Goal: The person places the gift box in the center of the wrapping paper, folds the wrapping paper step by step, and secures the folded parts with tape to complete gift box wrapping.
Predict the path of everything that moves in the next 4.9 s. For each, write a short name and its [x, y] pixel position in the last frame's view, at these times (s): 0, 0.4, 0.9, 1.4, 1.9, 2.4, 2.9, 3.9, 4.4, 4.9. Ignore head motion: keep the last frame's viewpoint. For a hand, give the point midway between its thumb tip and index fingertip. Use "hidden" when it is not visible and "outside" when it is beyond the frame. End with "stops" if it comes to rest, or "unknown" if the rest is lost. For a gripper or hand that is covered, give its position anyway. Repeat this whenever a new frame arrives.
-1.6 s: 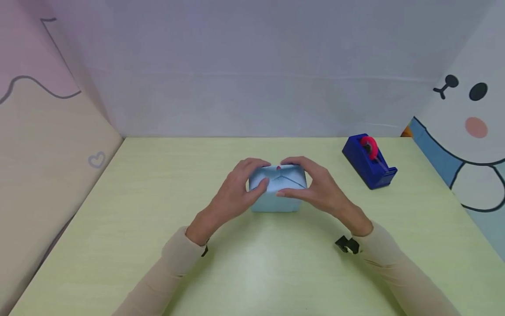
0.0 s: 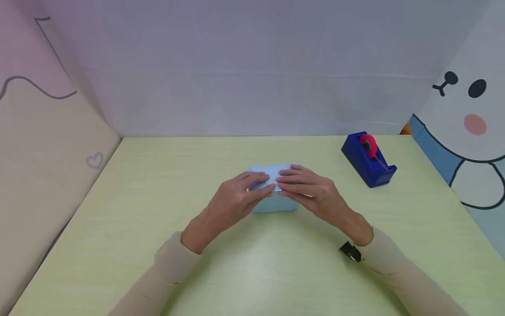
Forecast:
right hand: [281, 192] [284, 196] [295, 194] [308, 188] [319, 179] [343, 172] [365, 166] [384, 167] [383, 165] [387, 165]

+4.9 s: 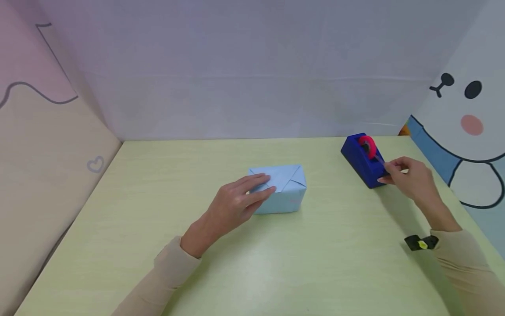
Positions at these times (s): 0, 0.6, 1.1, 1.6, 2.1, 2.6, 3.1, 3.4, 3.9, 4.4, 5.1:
small strip of clear pinkish tape: [382, 162] [388, 169] [387, 172] [386, 175] [386, 176] [382, 184] [379, 182] [372, 184] [359, 185] [346, 187] [314, 187]
right hand: [387, 165] [387, 171] [386, 172] [384, 175] [383, 174] [382, 180] [378, 179] [370, 184] [359, 185] [346, 186] [313, 187]

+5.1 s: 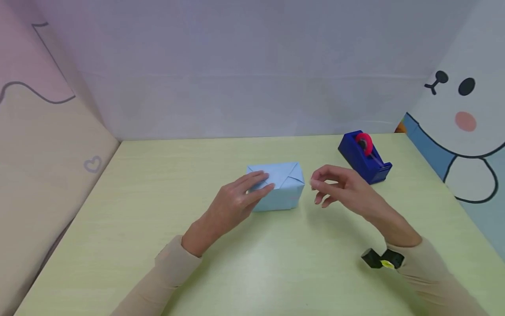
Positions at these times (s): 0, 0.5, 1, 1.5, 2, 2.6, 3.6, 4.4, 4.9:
small strip of clear pinkish tape: [312, 184] [293, 186] [275, 189] [273, 187] [276, 190] [278, 190] [277, 191] [277, 189] [277, 186]
right hand: [311, 184] [294, 188] [274, 193] [272, 192] [275, 195] [277, 196] [282, 197] [285, 195] [293, 185]

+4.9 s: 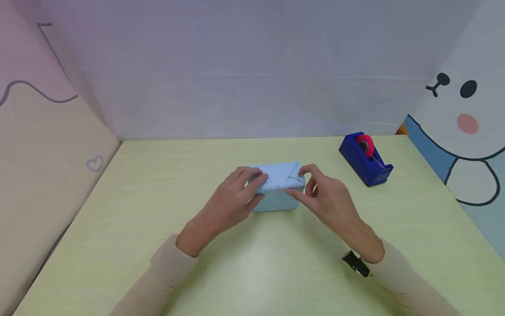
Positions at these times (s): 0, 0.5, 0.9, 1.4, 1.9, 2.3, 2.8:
small strip of clear pinkish tape: [279, 187] [279, 187] [278, 185] [276, 178] [277, 172] [275, 169] [273, 167]
left hand: [263, 187] [257, 190] [255, 185] [250, 178] [252, 178] [254, 187] [257, 189]

